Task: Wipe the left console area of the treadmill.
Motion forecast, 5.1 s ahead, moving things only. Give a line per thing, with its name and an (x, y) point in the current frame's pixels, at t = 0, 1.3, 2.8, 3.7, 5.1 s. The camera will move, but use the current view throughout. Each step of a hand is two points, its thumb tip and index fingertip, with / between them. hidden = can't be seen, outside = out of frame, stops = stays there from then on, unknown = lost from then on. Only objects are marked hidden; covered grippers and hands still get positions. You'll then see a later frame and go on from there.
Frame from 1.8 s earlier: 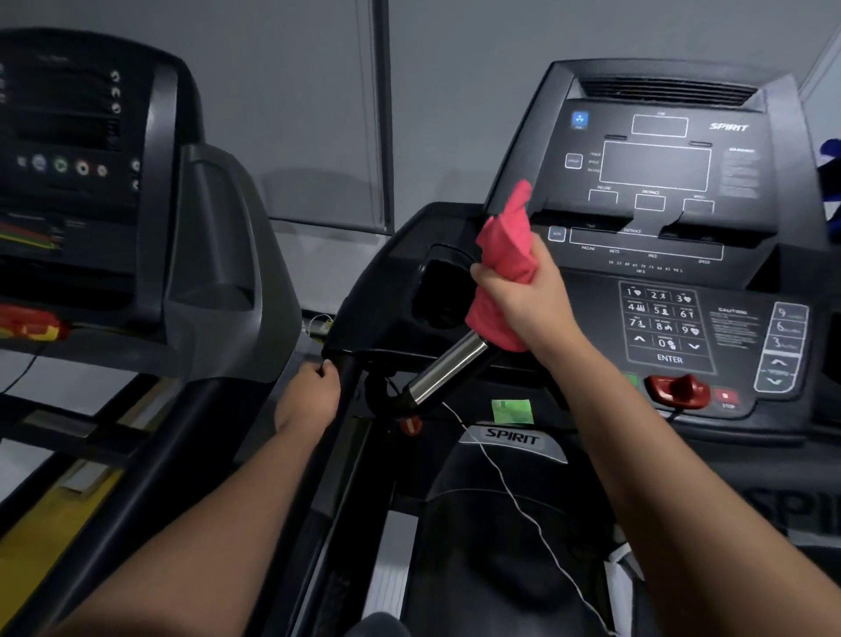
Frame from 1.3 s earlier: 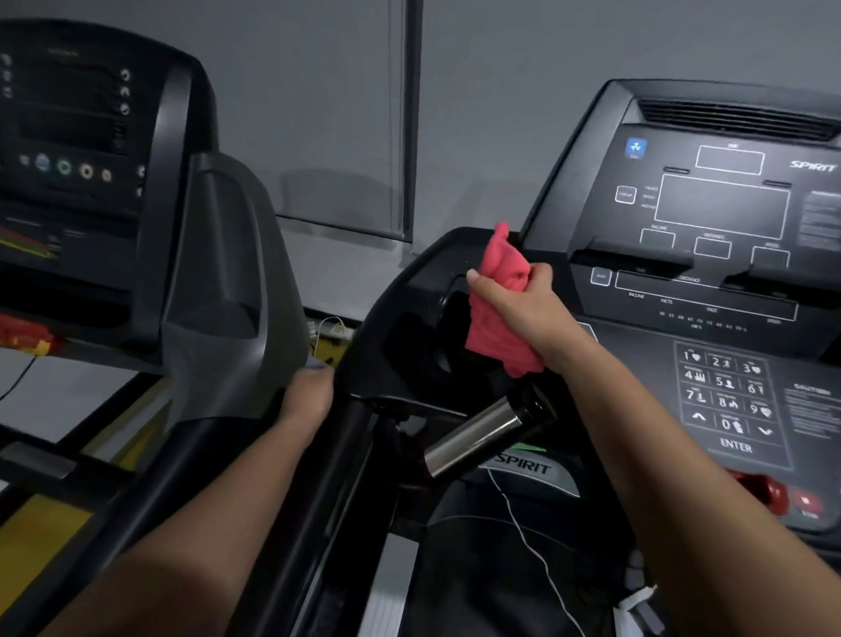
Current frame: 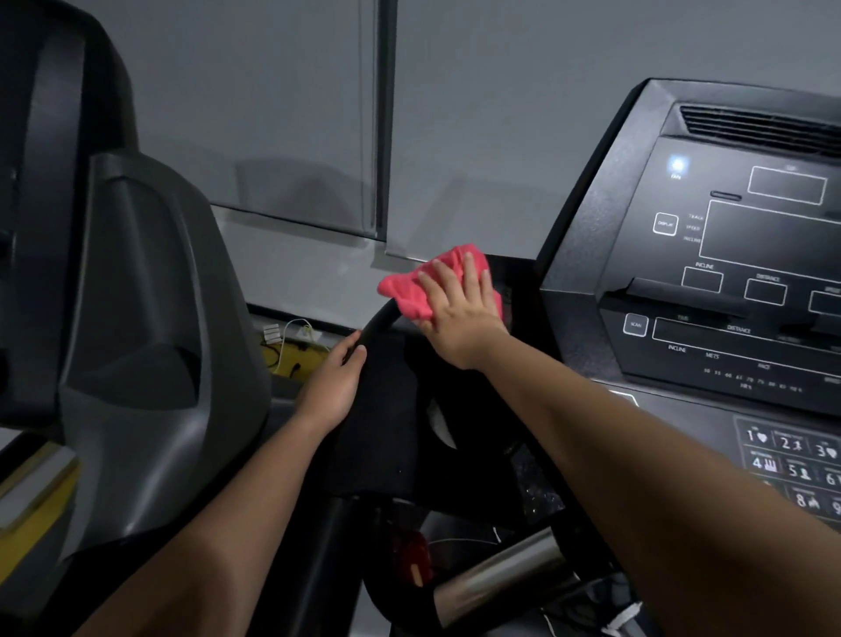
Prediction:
pink cleaning cloth: (440, 282) (464, 288) (471, 286) (445, 253) (387, 321)
left hand: (360, 342)/(359, 328) (358, 343)/(358, 331) (355, 343)/(358, 337) (351, 345)/(355, 342) (345, 351)/(358, 347)
right hand: (417, 311)/(421, 266) (480, 277)/(487, 248) (472, 306)/(472, 277) (437, 243)/(463, 219) (378, 349)/(377, 307)

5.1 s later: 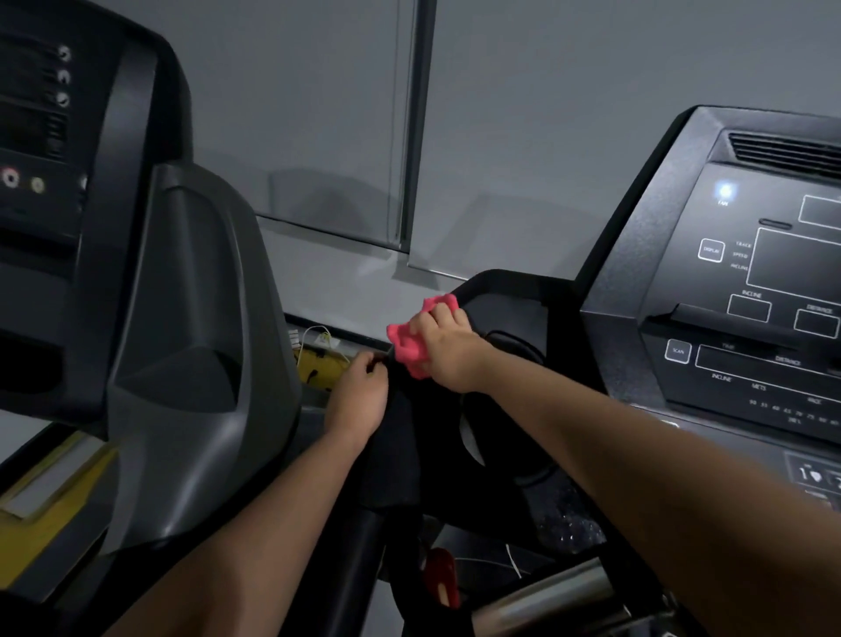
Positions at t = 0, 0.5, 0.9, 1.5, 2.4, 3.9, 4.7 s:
pink cleaning cloth: (420, 335) (449, 308) (405, 379) (421, 298) (446, 345) (420, 381) (441, 393)
left hand: (377, 362)/(390, 359) (378, 367)/(393, 359) (359, 342)/(377, 345) (414, 242)/(420, 250) (457, 356)/(454, 326) (408, 384)/(397, 376) (436, 396)/(428, 385)
right hand: (412, 363)/(411, 321) (431, 339)/(429, 298) (421, 391)/(392, 368) (428, 311)/(439, 302) (454, 361)/(454, 356) (457, 403)/(454, 402) (512, 536)/(513, 530)

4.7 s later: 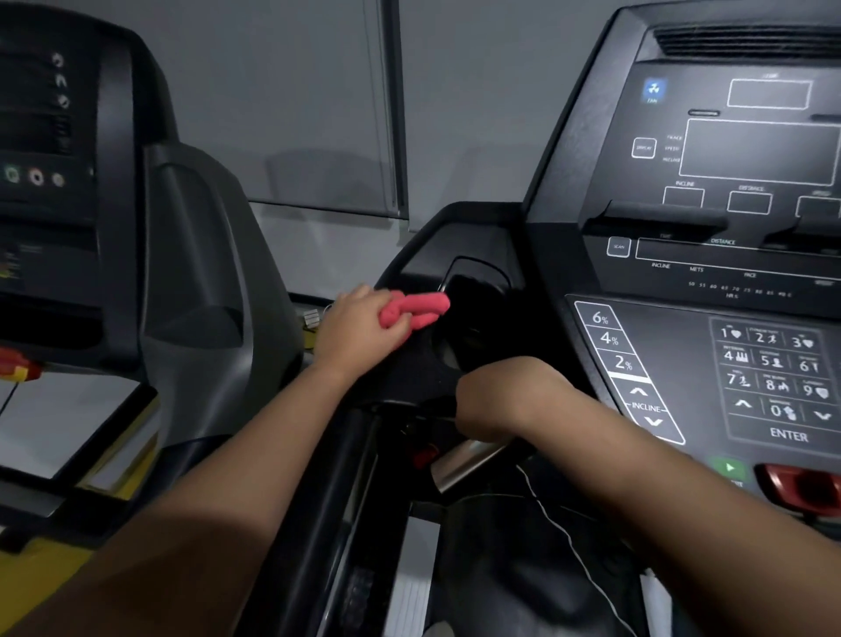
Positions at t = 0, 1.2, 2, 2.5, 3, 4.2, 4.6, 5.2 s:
pink cleaning cloth: (410, 310) (424, 285) (385, 296) (393, 298) (409, 369) (447, 360) (474, 354) (548, 380)
left hand: (404, 311)/(400, 306) (414, 298)/(416, 277) (382, 298)/(388, 293) (394, 313)/(384, 291) (418, 396)/(412, 369) (470, 394)/(476, 364) (487, 357)/(491, 341) (536, 390)/(549, 382)
right hand: (465, 406)/(474, 409) (469, 412)/(472, 409) (469, 411)/(472, 414) (471, 404)/(472, 409) (467, 409)/(474, 417) (463, 406)/(460, 397) (511, 271)/(502, 308) (549, 282)/(540, 287)

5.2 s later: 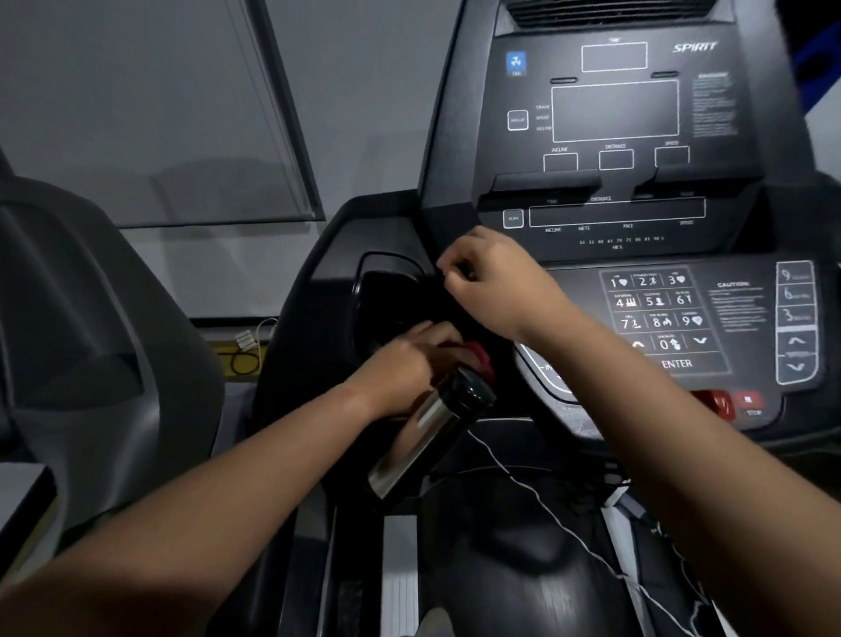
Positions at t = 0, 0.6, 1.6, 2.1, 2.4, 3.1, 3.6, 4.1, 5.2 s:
pink cleaning cloth: (470, 360) (441, 349) (464, 364) (437, 334) (460, 359) (447, 349) (433, 343) (389, 355) (383, 253)
left hand: (460, 373)/(472, 361) (441, 356)/(453, 343) (456, 390)/(484, 381) (446, 343)/(455, 325) (454, 372)/(467, 352) (465, 352)/(458, 352) (451, 348)/(458, 334) (409, 345)/(402, 349) (380, 254)/(375, 235)
right hand: (448, 265)/(443, 271) (440, 264)/(434, 258) stops

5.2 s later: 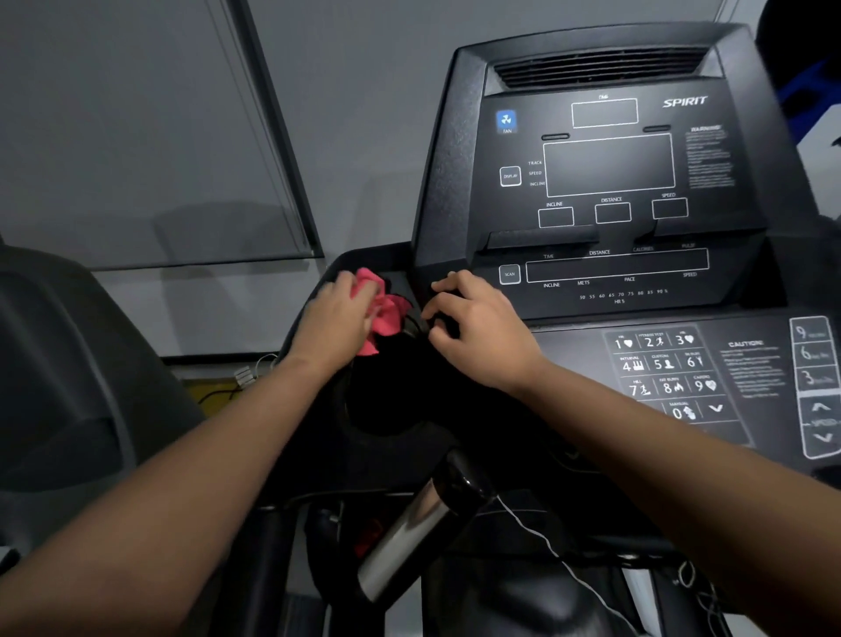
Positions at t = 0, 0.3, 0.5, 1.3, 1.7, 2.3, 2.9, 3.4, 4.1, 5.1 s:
pink cleaning cloth: (376, 309) (400, 320) (377, 332) (340, 364) (328, 375) (405, 387) (390, 427) (357, 381) (382, 420) (374, 293)
left hand: (373, 310)/(368, 290) (392, 337)/(394, 319) (365, 351)/(366, 333) (372, 357)/(372, 337) (363, 372)/(366, 358) (407, 342)/(420, 362) (405, 413)/(407, 430) (379, 378)/(379, 371) (397, 414)/(393, 430) (385, 321)/(362, 286)

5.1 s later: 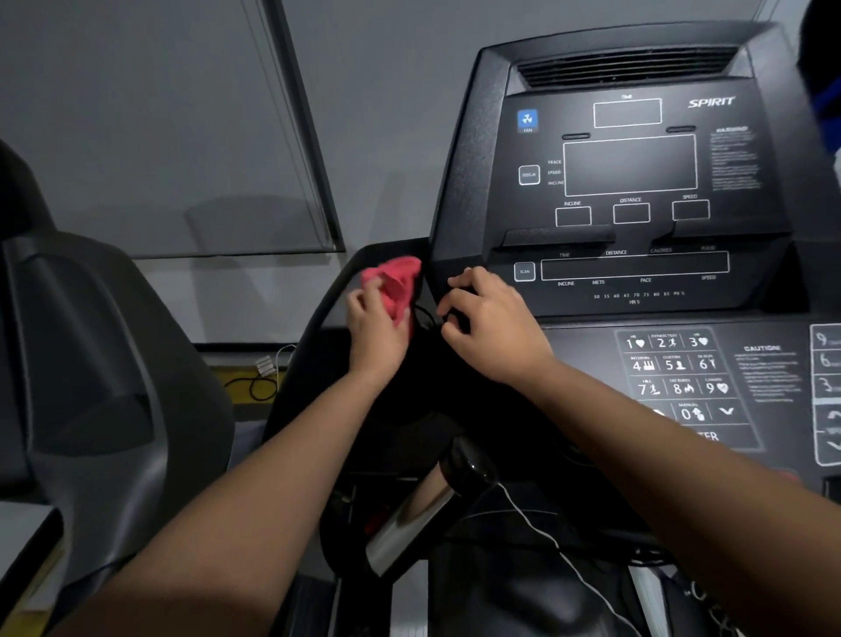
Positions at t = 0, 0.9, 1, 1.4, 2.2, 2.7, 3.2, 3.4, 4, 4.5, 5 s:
pink cleaning cloth: (393, 285) (413, 309) (398, 321) (374, 353) (401, 402) (415, 346) (387, 403) (388, 405) (372, 365) (364, 336) (390, 405)
left hand: (403, 312)/(381, 277) (403, 309)/(408, 288) (399, 323)/(404, 302) (406, 363)/(397, 346) (438, 390)/(432, 395) (409, 352)/(409, 340) (414, 361)/(416, 361) (413, 384)/(418, 389) (389, 386)/(381, 393) (409, 360)/(410, 352) (413, 395)/(407, 411)

